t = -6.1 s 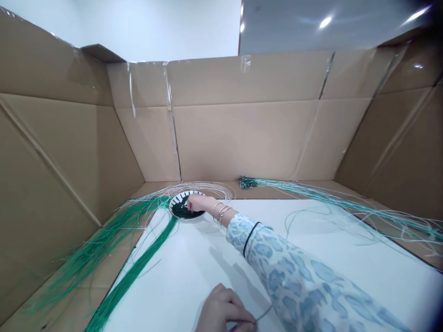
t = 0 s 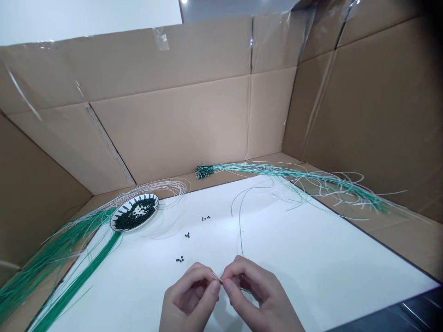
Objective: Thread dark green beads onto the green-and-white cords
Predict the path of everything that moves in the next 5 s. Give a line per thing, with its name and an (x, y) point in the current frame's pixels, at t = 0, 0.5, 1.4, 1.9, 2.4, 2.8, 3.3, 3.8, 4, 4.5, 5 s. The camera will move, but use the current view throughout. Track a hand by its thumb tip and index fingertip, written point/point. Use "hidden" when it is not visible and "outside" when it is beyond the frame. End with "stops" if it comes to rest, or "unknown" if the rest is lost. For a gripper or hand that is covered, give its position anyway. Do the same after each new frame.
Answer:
green-and-white cord pair: (242, 247) (238, 247) (237, 243) (240, 245) (227, 249) (209, 255) (197, 263) (193, 268) (193, 267) (196, 264) (191, 268)
dark green bead: hidden hidden hidden (185, 259) (186, 274) (168, 290) (152, 303) (149, 303) (152, 299) (158, 294) (155, 291)
dark green bead: hidden hidden hidden hidden hidden (166, 288) (151, 300) (148, 300) (150, 297) hidden hidden
dark green bead: hidden hidden hidden hidden hidden (165, 286) (149, 299) (146, 297) (149, 295) hidden hidden
right hand: (219, 280)/(225, 292) (220, 287)/(225, 298) (231, 269)/(235, 283) (229, 275)/(233, 289) (200, 276)/(198, 286) (185, 290)/(184, 301) (172, 303)/(163, 317) (166, 308)/(159, 321) (166, 305)/(160, 318) (167, 301)/(165, 313) (167, 306)/(157, 319)

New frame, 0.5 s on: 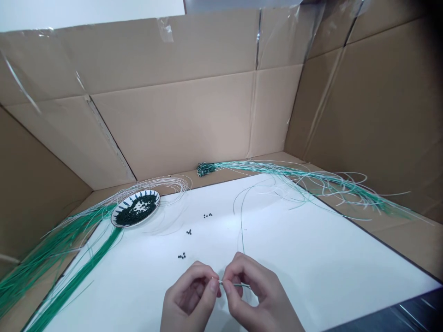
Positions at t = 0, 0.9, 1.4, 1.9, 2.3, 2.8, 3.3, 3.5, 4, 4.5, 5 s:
green-and-white cord pair: (243, 245) (240, 241) (243, 243) (231, 247) (214, 252) (202, 261) (198, 265) (198, 264) (201, 261) (195, 265) (195, 270)
dark green bead: hidden hidden (187, 255) (189, 271) (173, 287) (157, 300) (153, 300) (156, 296) (161, 291) stops
dark green bead: hidden hidden hidden hidden (171, 285) (156, 297) (152, 297) (154, 294) hidden hidden hidden
dark green bead: hidden hidden hidden hidden (170, 283) (154, 296) (150, 294) (153, 292) hidden hidden hidden
right hand: (225, 285)/(231, 296) (234, 266)/(238, 281) (233, 273)/(237, 286) (204, 273)/(202, 283) (190, 288)/(188, 298) (177, 300)/(168, 315) (171, 305)/(163, 318) (170, 302)/(164, 315) (171, 298)/(169, 310) (171, 303)/(161, 316) (174, 311)/(159, 322)

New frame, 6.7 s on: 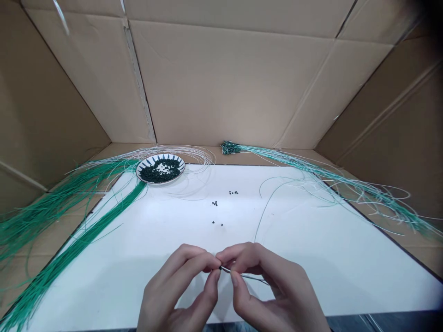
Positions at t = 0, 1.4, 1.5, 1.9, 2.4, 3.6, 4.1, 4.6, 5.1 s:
green-and-white cord pair: (256, 233) (273, 238) (277, 232) (271, 238) (270, 243) (276, 251) (276, 253) (283, 258) (282, 258)
dark green bead: (221, 267) hidden hidden hidden hidden (259, 290) (261, 293) (259, 290) (254, 295)
dark green bead: hidden hidden hidden (215, 260) (210, 266) (216, 271) (216, 273) (224, 278) (220, 276)
left hand: (213, 268)/(224, 275) (222, 256)/(221, 273) (218, 253)/(216, 271) (221, 260)/(217, 259) (214, 265)/(210, 255) (226, 271)/(222, 266) (222, 273)/(222, 269) (231, 279)/(229, 262) (225, 268)/(223, 261)
right hand: (235, 276)/(233, 287) (239, 269)/(235, 278) (243, 270)/(241, 266) (226, 254)/(224, 269) (224, 266)/(221, 280) (229, 275)/(225, 287) (230, 278)/(226, 288) (229, 281)/(223, 291) (223, 282)/(218, 279)

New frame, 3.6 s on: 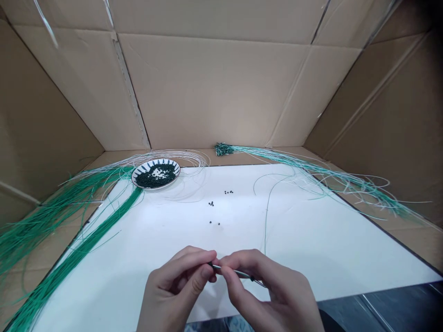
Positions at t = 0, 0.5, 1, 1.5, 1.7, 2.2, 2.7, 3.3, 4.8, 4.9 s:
green-and-white cord pair: (265, 242) (265, 243) (273, 247) (272, 247) (271, 247) (267, 237) (266, 240) (266, 241) (270, 246) (270, 246)
dark green bead: (211, 265) (212, 267) (219, 270) (216, 270) (220, 270) (229, 270) (238, 270) (239, 275) (238, 278) (241, 279)
dark green bead: hidden hidden hidden hidden hidden hidden (210, 265) (209, 267) (220, 274) (220, 273)
left hand: (220, 263)/(217, 259) (217, 265)/(218, 263) (225, 269)/(224, 256) (220, 261)/(219, 256) (222, 260)/(219, 262) (216, 263)/(213, 263) (217, 266)/(213, 260) (217, 269)/(213, 264) (222, 271)/(222, 278) (223, 272)/(221, 279)
right hand: (224, 268)/(220, 278) (226, 271)/(222, 280) (225, 274)/(220, 283) (220, 276)/(215, 273) (229, 278)/(224, 278) (229, 260)/(227, 273) (224, 266)/(219, 276) (226, 269)/(222, 282) (228, 271)/(222, 282) (225, 275)/(220, 286)

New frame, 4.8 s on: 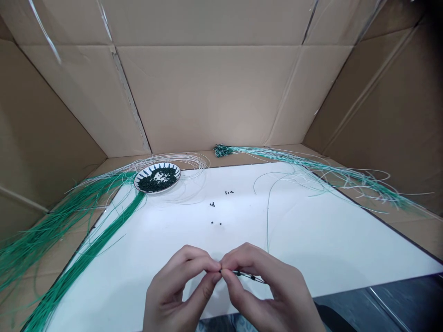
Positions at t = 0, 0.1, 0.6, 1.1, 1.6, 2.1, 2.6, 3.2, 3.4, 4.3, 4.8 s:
green-and-white cord pair: (268, 242) (268, 242) (277, 241) (284, 237) (279, 233) (280, 235) (279, 235) (277, 218) (278, 206) (256, 220) (250, 224)
dark green bead: (253, 278) (251, 273) (257, 281) hidden hidden hidden hidden hidden (286, 247) (251, 260) (242, 264)
dark green bead: (238, 273) (241, 274) (252, 279) hidden hidden hidden hidden hidden hidden hidden hidden
dark green bead: (220, 269) (221, 269) hidden hidden hidden hidden hidden hidden (267, 228) (236, 243) (228, 248)
small cluster of dark green beads: (213, 205) (213, 205) (213, 205) (213, 205) (213, 203) (211, 204) (214, 205) (219, 206) (229, 219) (211, 235) (203, 238)
left hand: (221, 266)/(223, 273) (223, 268)/(221, 274) (224, 266)/(225, 283) (227, 246)/(229, 248) (216, 205)/(214, 203) (214, 207)/(212, 204) (215, 211)/(212, 207) (223, 200)/(218, 212) (234, 213)/(231, 229) (217, 231)/(217, 236) (208, 236)/(208, 236)
right hand: (228, 267)/(223, 277) (226, 271)/(221, 281) (244, 282)/(241, 279) (264, 261)/(260, 279) (259, 259)/(260, 272) (259, 261)/(259, 271) (257, 259)/(256, 270) (256, 235)/(255, 246) (255, 225)/(251, 234) (222, 237)/(219, 247) (214, 245)/(210, 251)

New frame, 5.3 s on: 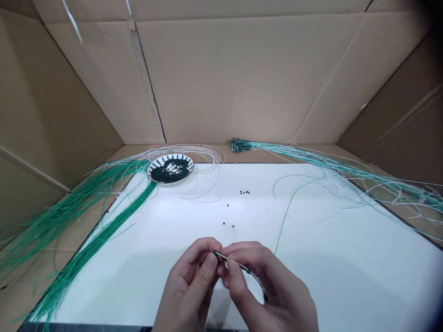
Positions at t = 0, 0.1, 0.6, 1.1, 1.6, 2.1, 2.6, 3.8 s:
green-and-white cord pair: (278, 243) (277, 243) (280, 245) (287, 250) (286, 250) (285, 254) (285, 259) (283, 262)
small cluster of dark green beads: (217, 255) (217, 256) (219, 263) (221, 259) (218, 275) (219, 282) (221, 287) (214, 262)
left hand: (225, 251)/(223, 251) (226, 254)/(223, 255) (226, 259)/(223, 262) (227, 262)/(226, 259) (224, 274)/(222, 261) (232, 283)/(220, 269) (235, 291)/(218, 273) (221, 254)/(214, 251)
right hand: (231, 261)/(224, 271) (231, 261)/(225, 272) (233, 267)/(229, 280) (226, 263)/(222, 277) (240, 273)/(240, 294) (237, 282)/(238, 306) (239, 292)/(238, 312) (229, 277)/(220, 281)

